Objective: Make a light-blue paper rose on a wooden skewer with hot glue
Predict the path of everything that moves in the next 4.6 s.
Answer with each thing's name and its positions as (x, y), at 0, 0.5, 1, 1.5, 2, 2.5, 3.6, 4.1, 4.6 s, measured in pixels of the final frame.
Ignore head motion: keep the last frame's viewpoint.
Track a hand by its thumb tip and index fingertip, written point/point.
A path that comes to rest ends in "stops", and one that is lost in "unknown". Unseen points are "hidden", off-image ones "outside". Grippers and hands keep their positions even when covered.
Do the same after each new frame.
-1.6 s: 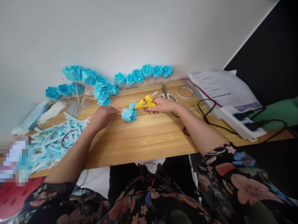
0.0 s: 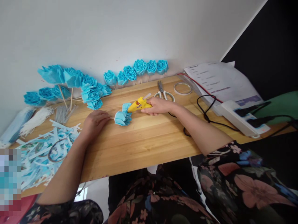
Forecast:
yellow hot glue gun: (139, 105) (140, 102) (140, 103) (139, 104) (142, 101) (139, 103) (143, 95) (141, 101) (140, 100)
right hand: (141, 112)/(146, 113) (143, 110)/(147, 110) (142, 110)/(147, 110) (141, 112)/(145, 112) (145, 110)/(146, 108) (141, 111)/(144, 110) (144, 105)/(150, 106) (143, 109)/(147, 109) (144, 109)/(148, 109)

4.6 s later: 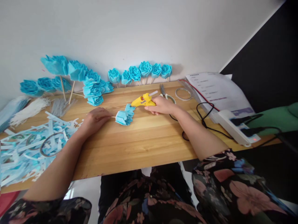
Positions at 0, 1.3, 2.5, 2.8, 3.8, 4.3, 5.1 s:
yellow hot glue gun: (143, 100) (147, 95) (145, 97) (144, 97) (164, 85) (166, 83) (156, 91)
right hand: (145, 109)/(149, 110) (147, 104)/(154, 108) (147, 106)/(151, 109) (146, 106)/(150, 108) (160, 90)/(162, 95) (163, 89)/(163, 95) (156, 99)/(155, 103)

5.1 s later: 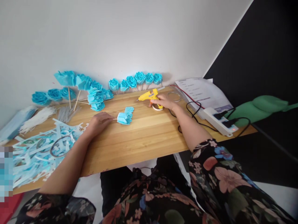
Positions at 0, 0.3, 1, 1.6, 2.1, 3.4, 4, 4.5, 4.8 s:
yellow hot glue gun: (150, 95) (156, 91) (143, 100) (144, 98) (144, 96) (148, 95) (149, 95) (148, 96) (147, 94)
right hand: (151, 102)/(150, 106) (155, 97)/(155, 102) (145, 106)/(146, 107) (145, 103)/(147, 105) (146, 99)/(148, 100) (150, 95)/(152, 100) (150, 97)/(152, 100) (151, 95)/(153, 101) (149, 94)/(151, 100)

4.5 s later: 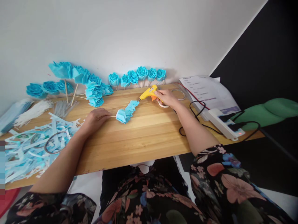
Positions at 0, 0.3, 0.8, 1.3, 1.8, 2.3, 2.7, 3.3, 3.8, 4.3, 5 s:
yellow hot glue gun: (150, 93) (148, 91) (151, 91) (150, 89) (147, 91) (146, 89) (146, 88) (150, 85) (146, 89) (144, 91) (139, 97)
left hand: (111, 115)/(112, 117) (112, 116)/(112, 118) (111, 117)/(112, 119) (112, 117)/(112, 119) (107, 112)/(109, 113) (123, 99)/(125, 103) (127, 99)/(124, 103) (124, 98)/(119, 103) (123, 100)/(122, 101) (112, 100)/(114, 94) (107, 110)/(108, 113)
right hand: (153, 92)/(155, 98) (151, 91)/(153, 98) (153, 89)/(155, 97) (152, 89)/(155, 96) (151, 90)/(151, 97) (152, 90)/(153, 97) (152, 90)/(153, 97) (156, 85)/(155, 92) (151, 90)/(152, 97) (149, 93)/(151, 99) (144, 100)/(143, 99)

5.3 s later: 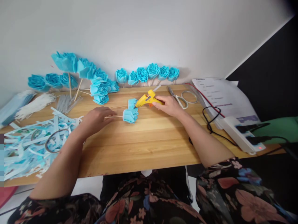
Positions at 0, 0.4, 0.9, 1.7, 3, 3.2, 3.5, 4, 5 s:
yellow hot glue gun: (147, 98) (148, 98) (150, 97) (148, 100) (150, 102) (153, 100) (152, 98) (150, 103) (151, 101)
unfinished light-blue paper rose on skewer: (130, 114) (130, 117) (130, 117) (130, 118) stops
right hand: (152, 103)/(152, 104) (154, 103)/(156, 105) (156, 99)/(156, 103) (154, 103)/(160, 107) (155, 105)/(160, 108) (159, 101)/(163, 106) (159, 100)/(159, 103) (156, 106)/(157, 108) (158, 102)/(156, 105)

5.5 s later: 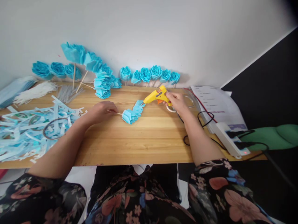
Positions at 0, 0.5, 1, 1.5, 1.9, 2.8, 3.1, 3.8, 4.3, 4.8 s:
yellow hot glue gun: (157, 95) (153, 100) (153, 99) (155, 99) (152, 101) (150, 101) (150, 102) (150, 102) (149, 103) (152, 102)
right hand: (164, 92)/(163, 100) (159, 97)/(160, 104) (159, 96)/(160, 104) (162, 92)/(162, 103) (158, 95)/(160, 106) stops

